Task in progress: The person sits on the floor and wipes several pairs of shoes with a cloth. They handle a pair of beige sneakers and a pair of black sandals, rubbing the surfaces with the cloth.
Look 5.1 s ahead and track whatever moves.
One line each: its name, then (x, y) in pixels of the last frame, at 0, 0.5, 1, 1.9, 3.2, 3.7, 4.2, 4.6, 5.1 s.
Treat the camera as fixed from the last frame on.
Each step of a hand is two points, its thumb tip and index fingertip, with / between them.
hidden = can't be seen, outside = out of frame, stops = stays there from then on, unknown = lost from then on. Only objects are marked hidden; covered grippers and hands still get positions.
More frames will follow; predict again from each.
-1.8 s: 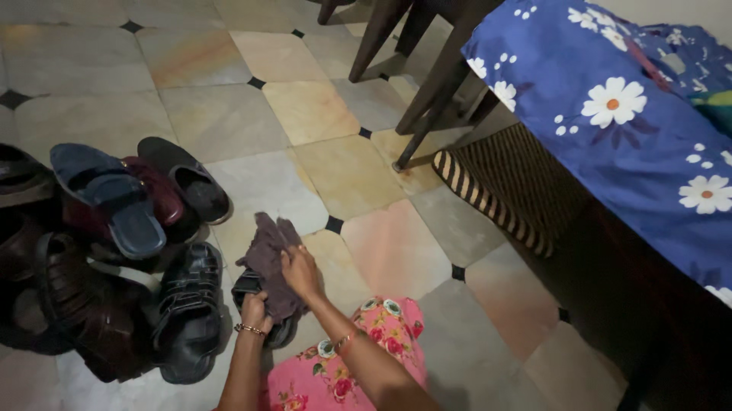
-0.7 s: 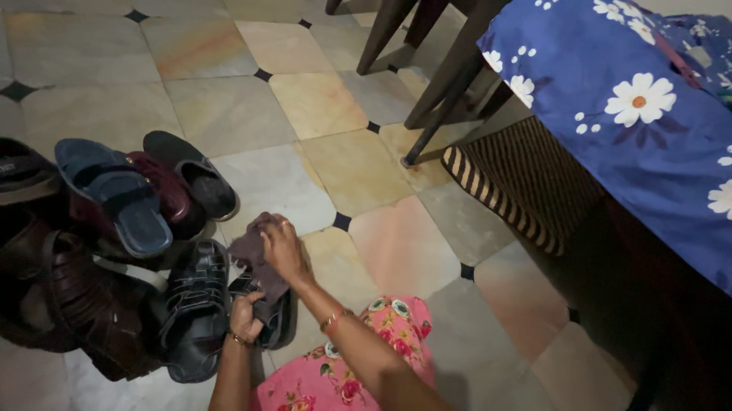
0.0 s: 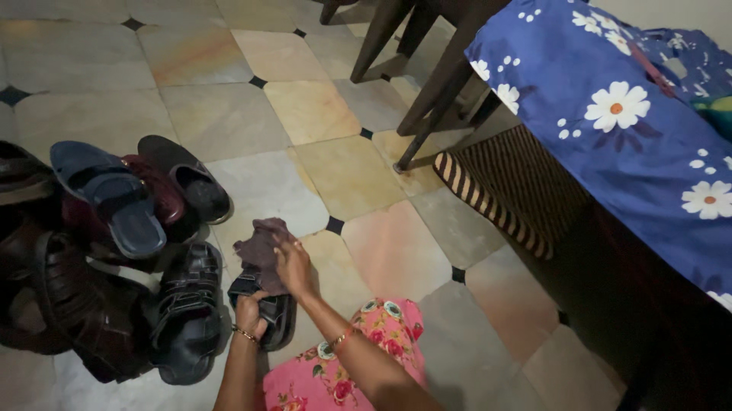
purple-brown cloth: (264, 251) (260, 270) (255, 246) (261, 268) (280, 280) (258, 291) (292, 246) (266, 282) (261, 289)
black strapped sandal: (267, 292) (265, 284) (265, 290) (267, 288) (281, 280) (279, 283) (274, 287) (275, 282) (279, 281)
left hand: (268, 289)/(266, 280) (258, 280)/(263, 268) (259, 290)/(263, 279) (252, 278)/(266, 268) (293, 288)/(287, 273) (295, 286)/(287, 271) (295, 281)/(279, 285) (296, 282)/(289, 262) (293, 280)/(284, 264)
right hand: (277, 250)/(275, 236) (273, 294)/(270, 275) (260, 227)/(258, 219) (279, 286)/(277, 269) (256, 305)/(239, 298) (277, 299)/(260, 288) (321, 250)/(298, 235) (271, 289)/(253, 282) (257, 313)/(244, 303)

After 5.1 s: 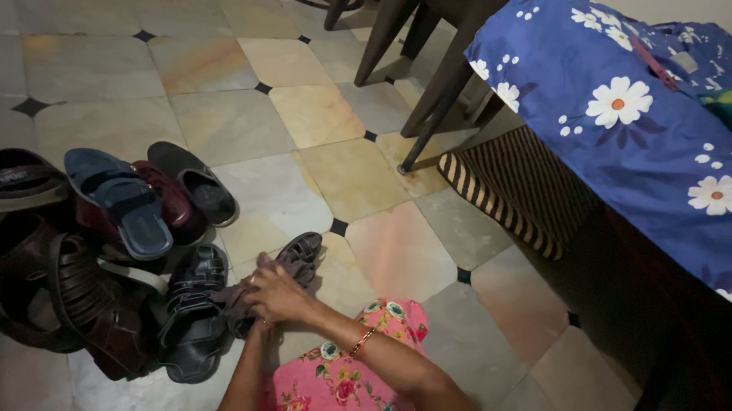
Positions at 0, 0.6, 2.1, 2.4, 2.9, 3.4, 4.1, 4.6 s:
purple-brown cloth: (261, 288) (281, 255) (252, 257) (254, 250) (256, 248) (260, 259) (253, 249) (256, 259)
left hand: (294, 279)/(285, 264) (291, 278)/(283, 268) (248, 279)/(276, 270) (252, 276)/(267, 273) (256, 278)/(273, 271) (260, 279)/(273, 274) (263, 277)/(271, 271) (259, 278)/(276, 278)
right hand: (257, 312)/(245, 302) (279, 259)/(277, 251) (260, 274)/(263, 266) (259, 248)/(263, 243) (270, 262)/(269, 241) (269, 274)/(274, 265) (265, 266)/(264, 243) (263, 274)/(260, 253)

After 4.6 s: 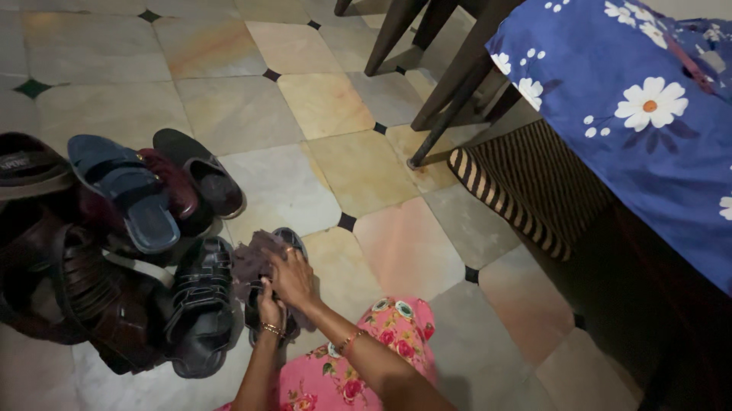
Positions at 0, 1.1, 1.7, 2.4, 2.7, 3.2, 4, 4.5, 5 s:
purple-brown cloth: (262, 257) (254, 254) (251, 241) (264, 240) (274, 244) (259, 232) (294, 251) (264, 244) (270, 237)
right hand: (270, 272)/(267, 250) (267, 281)/(267, 260) (275, 240)/(266, 231) (293, 264)/(280, 249) (292, 270)/(287, 256) (283, 230)/(277, 223) (308, 278)/(308, 263) (281, 261)/(274, 248) (285, 239)/(278, 227)

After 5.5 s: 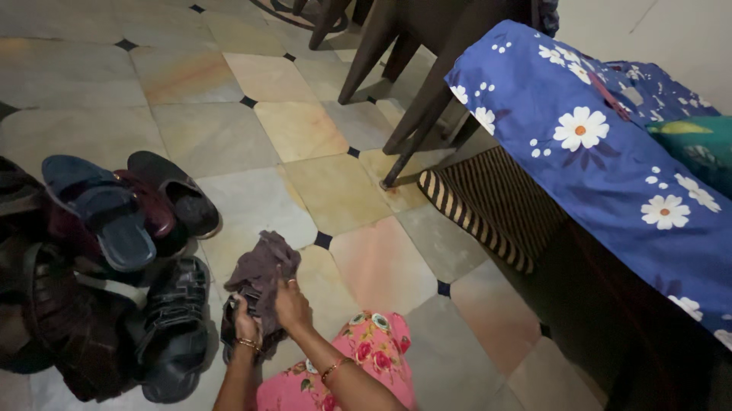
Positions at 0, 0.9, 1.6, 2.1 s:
purple-brown cloth: (263, 269) (244, 297) (238, 278) (238, 276)
black strapped sandal: (253, 308) (234, 324) (243, 325) (248, 327)
left hand: (235, 288)/(253, 292) (214, 293)/(229, 285) (217, 311)/(228, 300) (216, 306)/(231, 298)
right hand: (284, 296)/(281, 270) (278, 329)/(268, 314) (249, 274)/(252, 258) (245, 286)/(249, 270)

